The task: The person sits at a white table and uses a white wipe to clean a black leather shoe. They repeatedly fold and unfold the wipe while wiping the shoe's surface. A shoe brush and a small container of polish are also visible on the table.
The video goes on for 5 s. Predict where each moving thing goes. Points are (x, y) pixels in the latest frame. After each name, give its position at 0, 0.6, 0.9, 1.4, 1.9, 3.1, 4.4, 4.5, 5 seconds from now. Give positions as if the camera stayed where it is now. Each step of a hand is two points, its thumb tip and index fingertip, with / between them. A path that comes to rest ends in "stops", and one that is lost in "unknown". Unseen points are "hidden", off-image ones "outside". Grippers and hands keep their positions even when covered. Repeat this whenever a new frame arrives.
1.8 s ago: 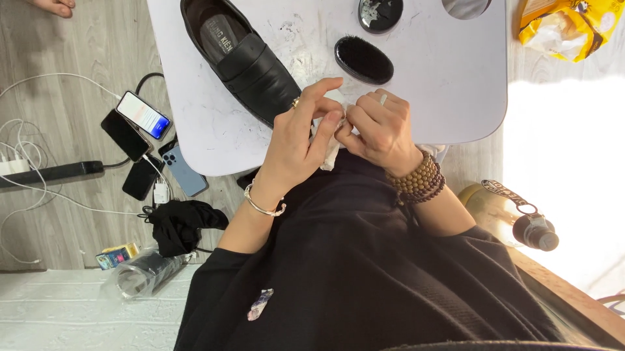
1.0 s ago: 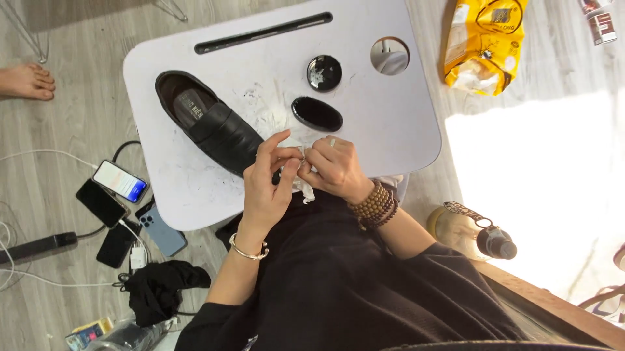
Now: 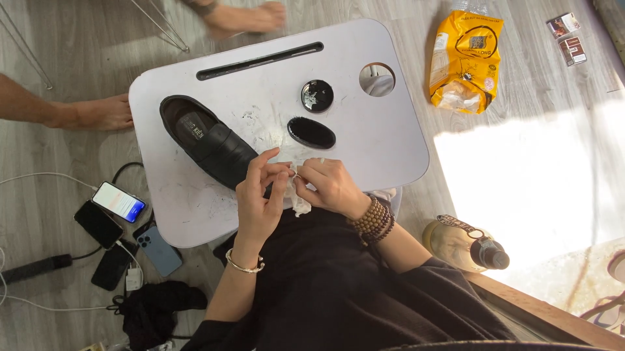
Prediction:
white wipe: (298, 195) (297, 184) (294, 174) (301, 187) (299, 193) (292, 193) (309, 196) (308, 192) (306, 198)
left hand: (285, 172)/(280, 149) (284, 176)/(277, 160) (257, 188)/(251, 181) (270, 196)/(265, 184) (284, 187)/(289, 185) (291, 189)/(281, 184) (292, 192)/(292, 188) (291, 189)/(293, 186) (294, 188)/(291, 183)
right hand: (297, 174)/(301, 180) (301, 177)/(311, 185) (317, 175)/(316, 182) (320, 195)/(319, 195) (301, 194)/(306, 197) (299, 199)/(302, 197) (312, 195)/(317, 190) (310, 195)/(315, 191) (297, 193)/(301, 187)

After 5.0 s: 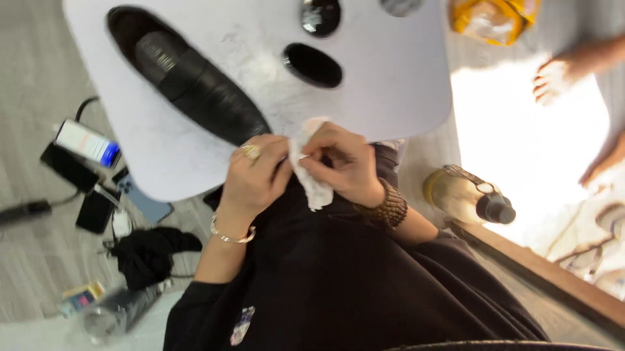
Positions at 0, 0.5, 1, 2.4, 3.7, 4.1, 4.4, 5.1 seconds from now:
white wipe: (311, 166) (315, 159) (308, 185) (293, 135) (371, 123) (333, 153) (325, 148) (292, 136)
left hand: (296, 154)/(293, 147) (296, 160)/(295, 153) (284, 193)/(272, 180) (289, 153)/(283, 146) (227, 140)/(234, 156) (267, 157)/(271, 157) (289, 153)/(290, 149) (285, 143)/(287, 140)
right hand: (300, 160)/(304, 152) (321, 159)/(328, 149) (334, 178)/(333, 170) (312, 154)/(311, 136) (376, 112)/(372, 110) (330, 157)/(330, 149) (314, 143)/(315, 136) (300, 135)/(288, 133)

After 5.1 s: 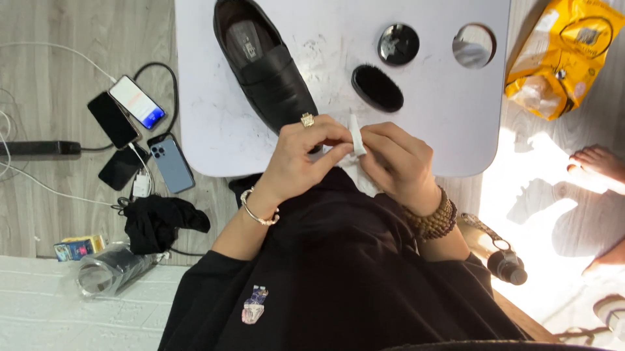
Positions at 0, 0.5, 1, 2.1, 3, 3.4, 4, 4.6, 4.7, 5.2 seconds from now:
white wipe: (357, 141) (353, 167) (380, 151) (366, 170) (365, 156) (363, 151) (365, 159) (357, 163) stops
left hand: (349, 146)/(352, 143) (352, 151)/(354, 149) (308, 134)/(327, 161) (355, 159)/(344, 146) (360, 151)/(361, 143) (359, 149)/(367, 134) (363, 152)/(364, 142) (354, 148)/(359, 135) stops
right hand: (365, 142)/(354, 137) (362, 144)/(356, 148) (389, 137)/(382, 141) (372, 164)/(367, 159) (366, 148)/(364, 141) (366, 141)/(363, 146) (372, 142)/(365, 138) (361, 151)/(357, 139) (359, 152)/(356, 142) (362, 147)/(358, 140)

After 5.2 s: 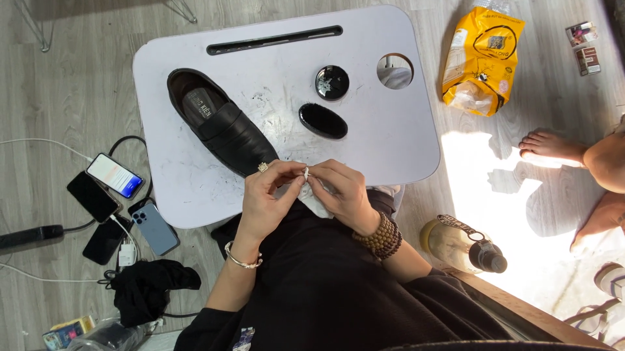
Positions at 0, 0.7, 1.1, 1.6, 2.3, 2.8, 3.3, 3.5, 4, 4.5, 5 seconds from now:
white wipe: (310, 193) (308, 191) (309, 190) (305, 176) (322, 185) (321, 195) (302, 190) hidden hidden hidden hidden
left hand: (305, 180)/(307, 167) (304, 177)/(309, 163) (313, 187)/(308, 158) (299, 177)/(296, 146) (256, 170)/(263, 186) (291, 174)/(284, 159) (301, 176)/(299, 158) (301, 173)/(300, 153) (298, 164)/(299, 146) (295, 167)/(290, 142) (294, 173)/(287, 144)
right hand: (309, 175)/(304, 171) (304, 170)/(314, 180) (303, 181)/(313, 187) (310, 167)/(315, 173) (329, 170)/(323, 172) (323, 167)/(310, 162) (308, 168)/(306, 165) (304, 166)/(307, 164) (303, 163)/(310, 168) (309, 159)/(309, 167) (313, 157)/(309, 161)

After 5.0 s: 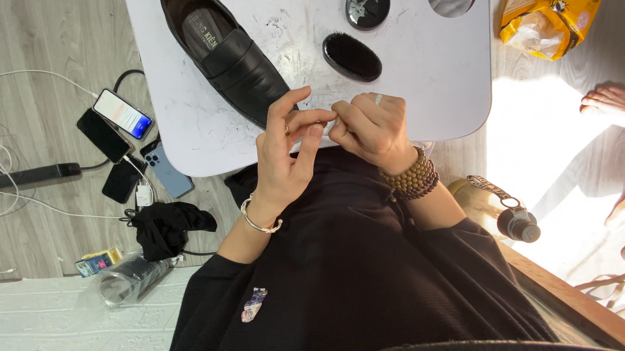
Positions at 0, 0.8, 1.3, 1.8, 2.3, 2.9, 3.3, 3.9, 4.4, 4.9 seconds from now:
white wipe: hidden (352, 172) (354, 175) (344, 180) (339, 183) (344, 182) (338, 178) (340, 178) (354, 160) (380, 121)
left hand: (316, 126)/(309, 88) (271, 132)/(292, 135) (319, 149)/(304, 128) (322, 148)/(304, 132) (329, 148)/(308, 135) (333, 141)/(316, 131) (327, 145)/(311, 130) (329, 137)/(311, 118) (337, 126)/(317, 118) (343, 132)/(334, 111)
right hand: (341, 106)/(335, 111) (343, 148)/(338, 143) (351, 149)/(342, 145) (337, 154)/(331, 146) (338, 152)/(330, 143) (341, 145)/(331, 139) (340, 147)/(330, 144) (339, 144)/(329, 139) (344, 123)/(337, 114) (365, 126)/(352, 129)

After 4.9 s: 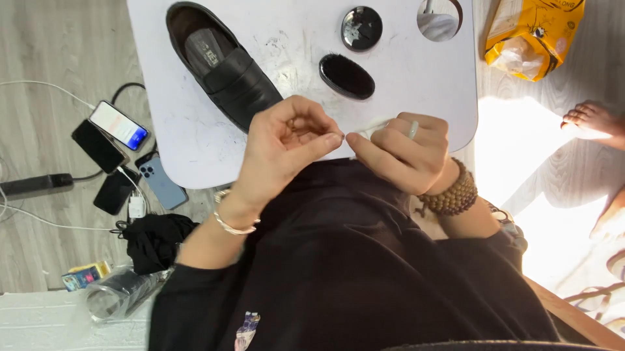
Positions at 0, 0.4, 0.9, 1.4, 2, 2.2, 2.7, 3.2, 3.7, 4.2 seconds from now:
white wipe: (373, 132) (372, 134) (365, 136) (361, 135) (372, 153) (375, 187) (383, 206) (397, 219) (378, 205) (369, 202)
left hand: (338, 142)/(329, 122) (337, 142)/(341, 119) (334, 143)/(337, 123) (334, 143)/(337, 128) (296, 131)/(326, 119) (303, 154)/(338, 139) (326, 175)/(341, 159) (367, 182)/(374, 179) (358, 169)/(360, 174) (354, 172)/(358, 179)
right hand: (359, 136)/(346, 139) (364, 143)/(347, 144) (352, 155)/(350, 150) (346, 156)/(359, 152) (355, 169)/(358, 166) (354, 185)/(361, 178) (369, 186)/(368, 181) (388, 185)/(381, 178) (377, 166)/(368, 154) (365, 170)/(361, 156)

